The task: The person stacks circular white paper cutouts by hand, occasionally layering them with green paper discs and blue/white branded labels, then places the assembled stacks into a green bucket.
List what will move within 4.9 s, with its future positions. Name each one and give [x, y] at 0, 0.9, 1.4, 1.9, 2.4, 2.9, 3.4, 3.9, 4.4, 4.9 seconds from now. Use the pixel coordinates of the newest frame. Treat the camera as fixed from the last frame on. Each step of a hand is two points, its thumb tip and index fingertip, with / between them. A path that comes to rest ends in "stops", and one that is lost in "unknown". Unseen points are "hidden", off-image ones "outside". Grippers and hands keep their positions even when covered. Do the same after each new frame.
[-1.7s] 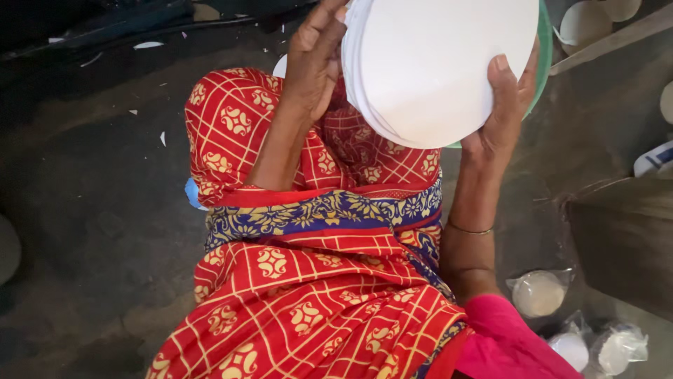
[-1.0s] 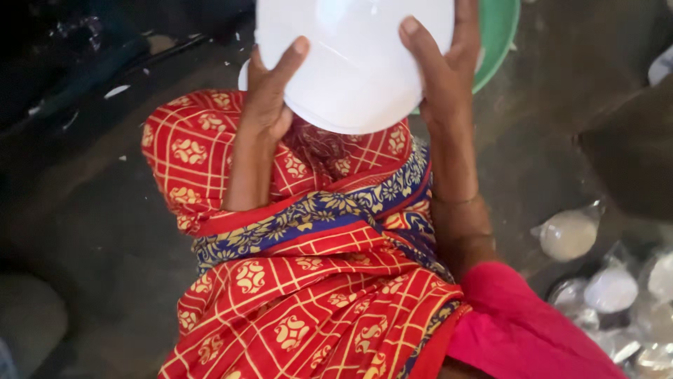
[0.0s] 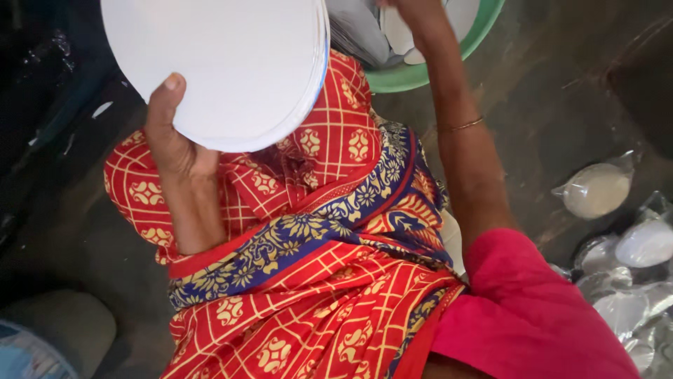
large stack of white paper discs: [216, 44] [228, 46] [228, 36] [231, 68] [258, 54] [247, 54] [242, 58] [246, 59] [257, 48] [229, 25]
small bunch of white paper discs: hidden [388, 14] outside [314, 13] hidden hidden hidden hidden hidden hidden
left hand: [178, 82]/[188, 51] [191, 84]/[189, 53] [191, 80]/[179, 48] [191, 81]/[198, 44] [147, 92]/[195, 38] [145, 90]/[185, 40] [147, 88]/[195, 45] [196, 105]/[185, 47] [212, 106]/[194, 45] [84, 159]/[31, 20]
right hand: outside [395, 2]/outside outside outside outside outside outside outside [333, 62]/[319, 18] [309, 47]/[290, 1]

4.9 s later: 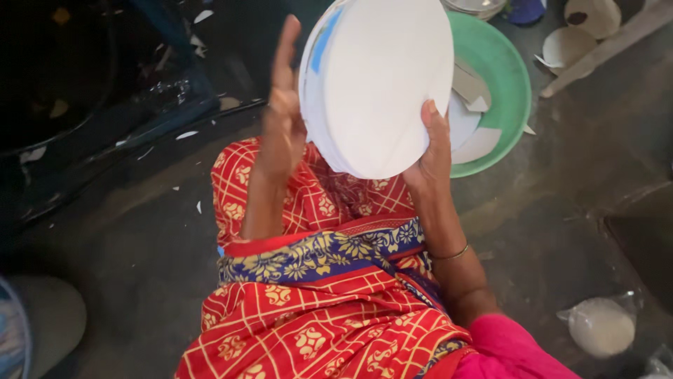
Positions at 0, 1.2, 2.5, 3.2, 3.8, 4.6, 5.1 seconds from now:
large stack of white paper discs: [379, 82] [364, 88] [310, 37] [307, 51] [291, 49] [279, 42] [273, 47]
left hand: [294, 109]/[295, 38] [242, 71]/[283, 28] [250, 62]/[273, 42] [244, 69]/[265, 50] [243, 76]/[261, 53] [249, 83]/[217, 74] [246, 80]/[206, 60]
right hand: [429, 107]/[418, 83] [421, 110]/[409, 90] outside outside outside outside [322, 23]/outside

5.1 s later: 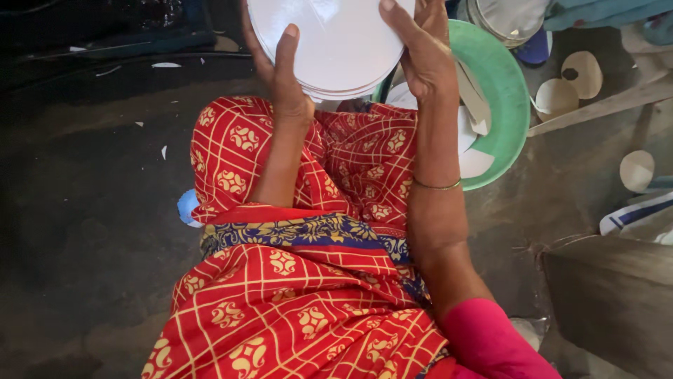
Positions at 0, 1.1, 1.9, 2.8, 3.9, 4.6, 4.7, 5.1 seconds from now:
large stack of white paper discs: [328, 16] [346, 21] [395, 38] [392, 46] [406, 41] stops
left hand: [290, 40]/[248, 4] [312, 47]/outside [379, 43]/outside outside [387, 54]/outside [377, 50]/outside [379, 50]/outside [376, 42]/[350, 1]
right hand: [388, 11]/outside [393, 51]/[408, 8] [424, 72]/[431, 41] [413, 77]/[432, 37] [433, 65]/[437, 39] [432, 67]/[436, 38] [433, 67]/[435, 38] [438, 68]/[443, 39]

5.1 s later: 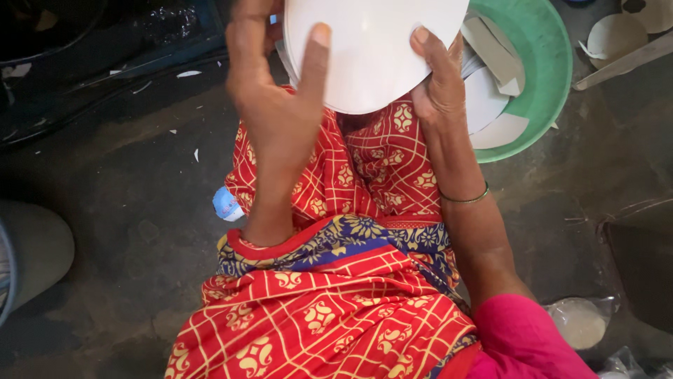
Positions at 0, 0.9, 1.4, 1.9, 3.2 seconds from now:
large stack of white paper discs: [373, 23] outside outside outside [344, 5]
left hand: [321, 37]/[280, 1] [352, 93]/[331, 41] [356, 101]/[343, 58] [396, 114]/[384, 70] [248, 72]/[281, 33]
right hand: [418, 40]/[424, 3] [455, 24]/outside [451, 23]/outside [422, 77]/[402, 31] [380, 44]/outside

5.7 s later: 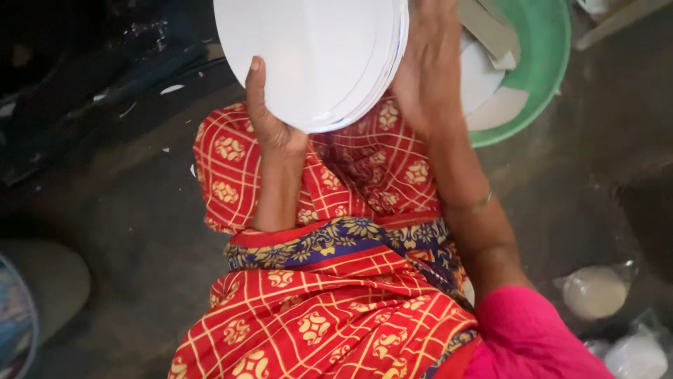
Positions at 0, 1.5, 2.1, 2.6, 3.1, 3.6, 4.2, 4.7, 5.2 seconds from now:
large stack of white paper discs: [311, 34] [238, 115] [240, 116] [245, 117] [238, 121] [239, 116] [253, 90] [301, 42] [296, 45]
left hand: [260, 64]/[277, 38] [159, 75]/[165, 58] [169, 91]/[182, 94] [180, 87]/[179, 85] [176, 94]/[173, 93] [158, 126]/[183, 108] [202, 100]/[186, 71] [230, 87]/[232, 35] [263, 90]/[255, 58]
right hand: outside [276, 112]/[279, 75] [278, 106]/[279, 61] [305, 77]/[280, 70] [270, 107]/[270, 67] [276, 101]/[285, 60] [301, 78]/[305, 37] [356, 54]/[377, 8] [361, 62]/[382, 20]

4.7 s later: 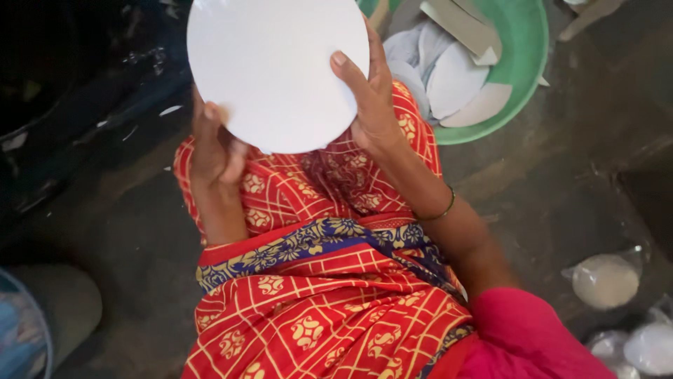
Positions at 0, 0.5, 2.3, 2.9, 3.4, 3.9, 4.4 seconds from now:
large stack of white paper discs: [279, 58] [274, 62] [259, 54] [267, 58] stops
white paper disc: hidden hidden [434, 70] [415, 70] [470, 56] [452, 69] [424, 70]
left hand: [214, 109]/[213, 59] [247, 108]/[238, 78] [232, 95]/[233, 70] [237, 97]/[236, 73] [232, 98]/[231, 73] [238, 97]/[238, 76] [233, 97]/[236, 77]

